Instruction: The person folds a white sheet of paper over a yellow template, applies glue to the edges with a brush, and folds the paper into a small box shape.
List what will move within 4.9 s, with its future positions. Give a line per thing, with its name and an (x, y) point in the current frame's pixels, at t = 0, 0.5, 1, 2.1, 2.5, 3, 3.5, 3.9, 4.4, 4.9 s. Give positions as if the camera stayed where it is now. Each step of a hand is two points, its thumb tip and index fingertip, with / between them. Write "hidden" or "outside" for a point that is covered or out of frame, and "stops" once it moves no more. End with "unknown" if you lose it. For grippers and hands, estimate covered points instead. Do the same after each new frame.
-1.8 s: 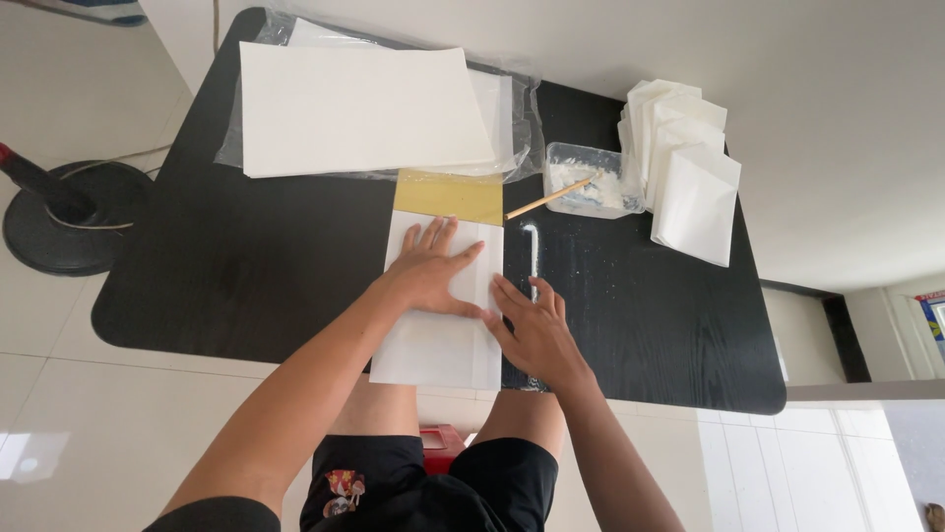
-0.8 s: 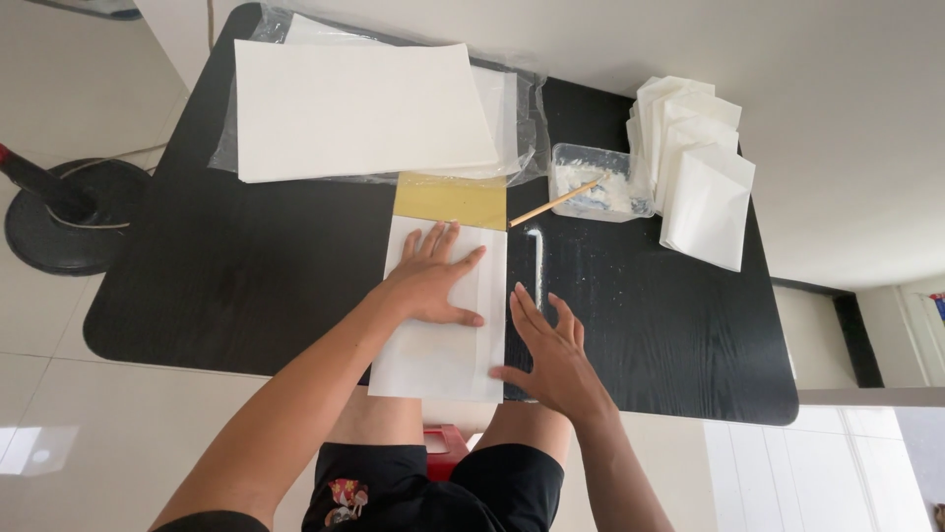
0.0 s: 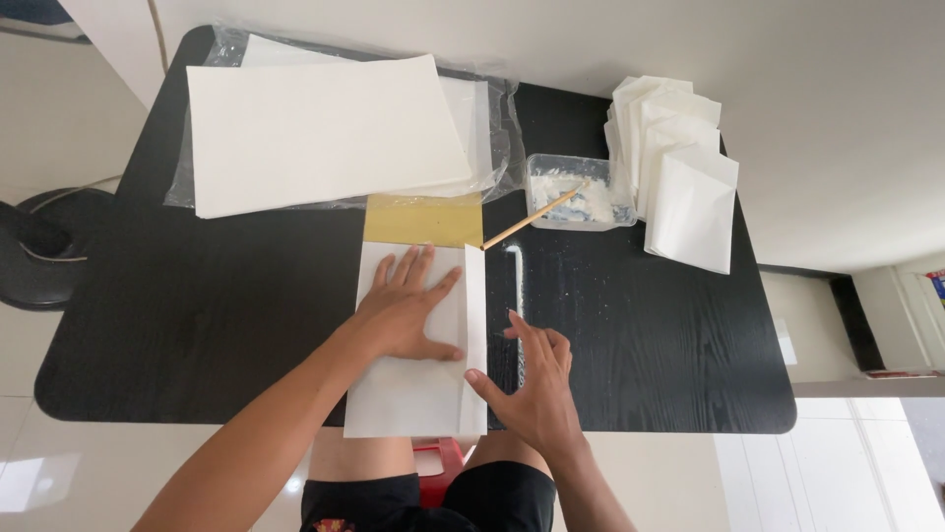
folded white paper sheet: (419, 341) (427, 344) (430, 345) (436, 338) stops
wooden glue brush: (536, 216) (536, 216) (536, 216) (536, 216) (536, 213) (648, 198) (648, 202) (627, 200) (697, 242) (604, 284)
left hand: (465, 359)/(460, 269) (478, 352)/(494, 288) (475, 359)/(494, 291) (484, 356)/(492, 287) (499, 348)/(497, 284) (513, 366)/(507, 266) (513, 365)/(510, 266) (513, 366)/(509, 266) (512, 355)/(497, 276) (511, 357)/(497, 277)
right hand: (470, 376)/(512, 314) (492, 331)/(506, 293) (503, 341)/(516, 304) (518, 306)/(534, 279) (499, 241)/(496, 208) (648, 184)/(637, 176) (644, 183)/(639, 186) (628, 186)/(614, 185) (697, 222)/(706, 210) (593, 272)/(584, 265)

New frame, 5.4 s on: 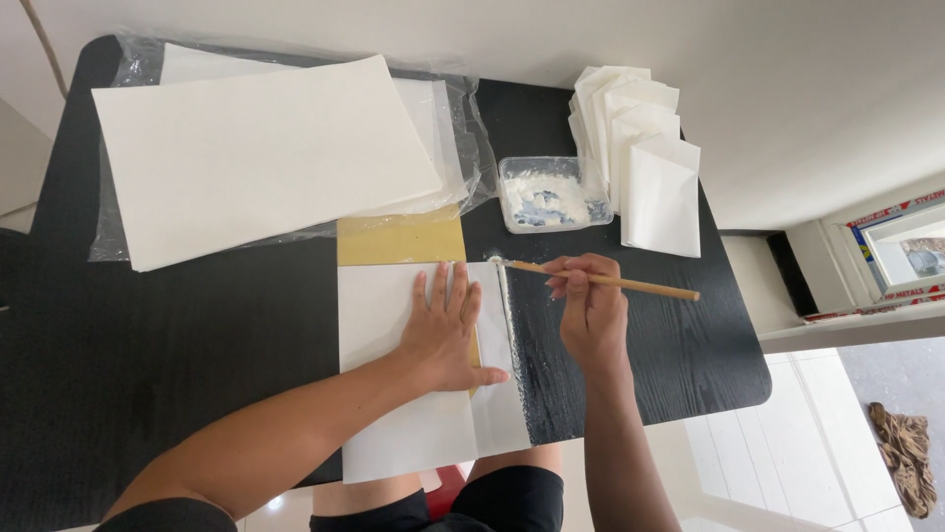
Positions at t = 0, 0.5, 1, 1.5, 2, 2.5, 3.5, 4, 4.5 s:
wooden glue brush: (594, 278) (616, 279) (594, 283) (597, 277) (650, 267) (635, 196) (653, 200) (620, 199) (598, 207)
right hand: (579, 267)/(570, 266) (585, 272)/(579, 267) (560, 276)/(560, 283) (565, 275)/(565, 282) (622, 256)/(606, 258) (615, 185)/(605, 188) (631, 185)/(618, 192) (599, 189)/(586, 196) (579, 197)/(566, 193)

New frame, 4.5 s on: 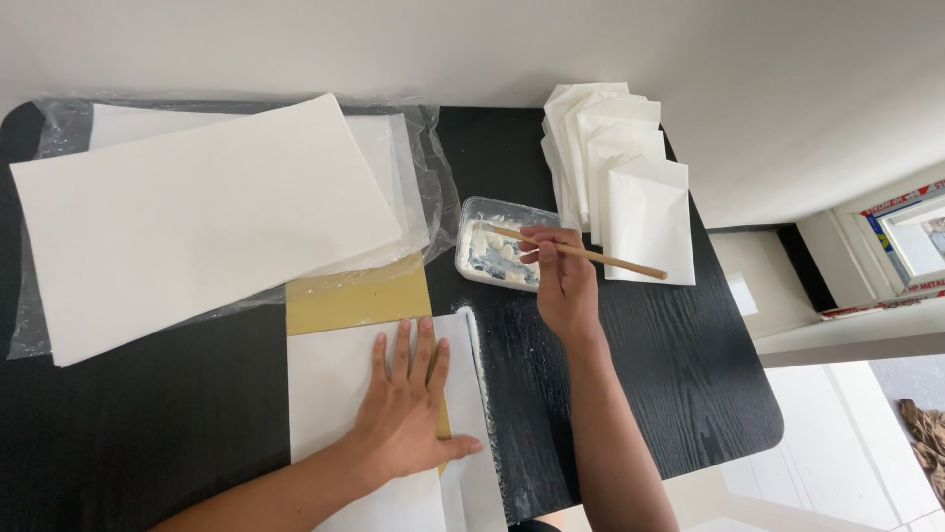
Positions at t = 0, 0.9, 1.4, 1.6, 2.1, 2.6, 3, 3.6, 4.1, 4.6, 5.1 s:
wooden glue brush: (570, 250) (604, 459) (611, 487) (589, 481) (578, 460) (597, 433) (591, 450) (596, 446) (599, 475) (660, 531) (622, 530)
left hand: (483, 446)/(445, 342) (478, 449)/(439, 346) (478, 452)/(440, 344) (480, 451)/(440, 344) (480, 453)/(439, 345) (481, 467)/(437, 343) (481, 466)/(436, 340) (476, 473)/(437, 354) (476, 496)/(443, 375) (471, 508)/(441, 378) (473, 515)/(442, 382)
right hand: (545, 244)/(531, 239) (559, 435)/(552, 434) (564, 448)/(558, 432) (543, 440)/(542, 424) (525, 429)/(531, 410) (541, 433)/(541, 424) (529, 433)/(528, 430) (535, 447)/(534, 446) (532, 459)/(527, 456) (573, 506)/(563, 490) (538, 520)/(544, 509)

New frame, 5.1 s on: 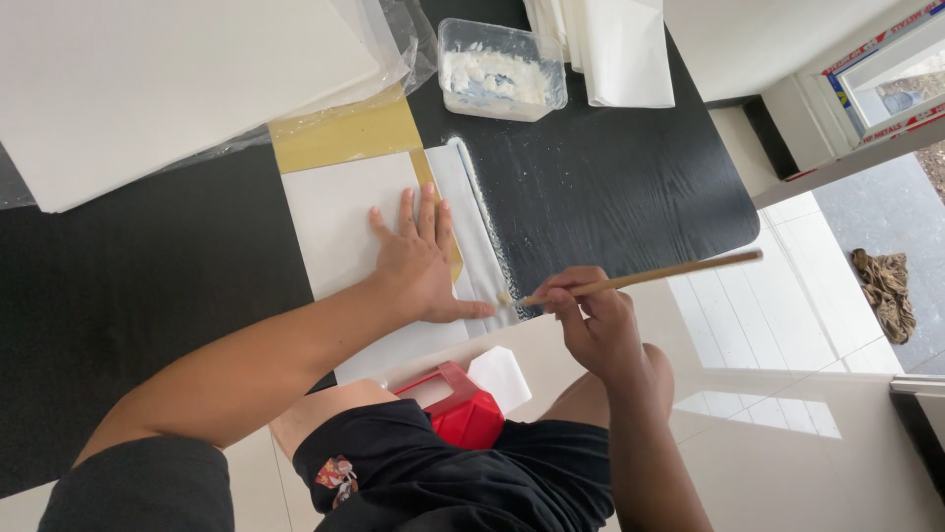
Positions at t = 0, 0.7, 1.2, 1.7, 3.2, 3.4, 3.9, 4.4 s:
wooden glue brush: (631, 279) (634, 261) (642, 281) (674, 258) (609, 233) (599, 223) (578, 148) (550, 114)
right hand: (554, 289)/(557, 284) (557, 286)/(558, 292) (559, 285)/(558, 289) (578, 258)/(572, 263) (541, 266)/(540, 272) (546, 270)/(546, 278) (527, 185)/(523, 196) (499, 134)/(497, 140)

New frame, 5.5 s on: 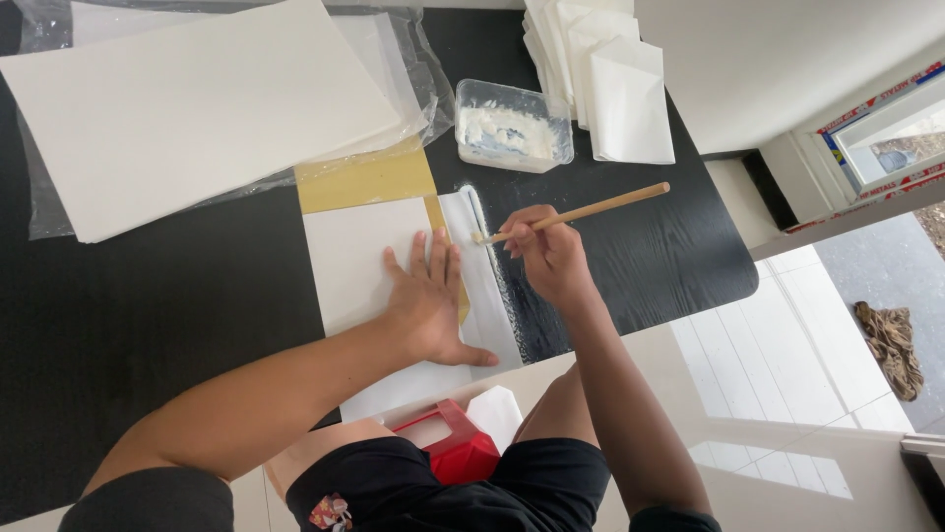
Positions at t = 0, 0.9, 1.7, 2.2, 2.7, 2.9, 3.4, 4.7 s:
wooden glue brush: (570, 216) (580, 265) (601, 279) (598, 241) (557, 180) (544, 161) (543, 134) (593, 244)
right hand: (520, 224)/(513, 232) (538, 308)/(537, 313) (544, 302)/(537, 307) (552, 283)/(546, 293) (507, 218)/(507, 223) (495, 197)/(496, 202) (492, 159)/(489, 168) (536, 270)/(532, 278)

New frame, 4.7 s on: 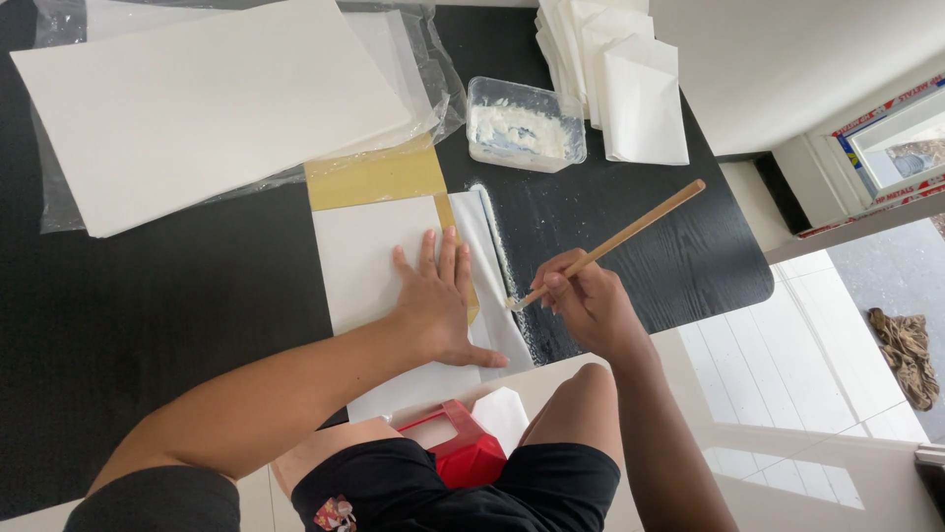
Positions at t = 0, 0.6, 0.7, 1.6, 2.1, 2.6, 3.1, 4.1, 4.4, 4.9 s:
wooden glue brush: (605, 247) (626, 295) (626, 297) (612, 156) (595, 203) stops
left hand: (504, 363)/(464, 251) (507, 363)/(465, 250) (503, 366)/(464, 253) (515, 380)/(465, 264) (510, 375)/(493, 334) (497, 352)/(486, 344) (506, 378)/(488, 359) (446, 368)/(432, 348) (432, 351)/(410, 321) (424, 315)/(384, 253)
right hand: (547, 273)/(542, 281) (563, 309)/(553, 313) (564, 318)/(555, 324) (569, 148)/(572, 138) (582, 273)/(620, 212) (563, 356)/(541, 334) (542, 331)/(532, 305) (492, 295)/(528, 240) (492, 284)/(519, 239) (509, 232)/(489, 244)

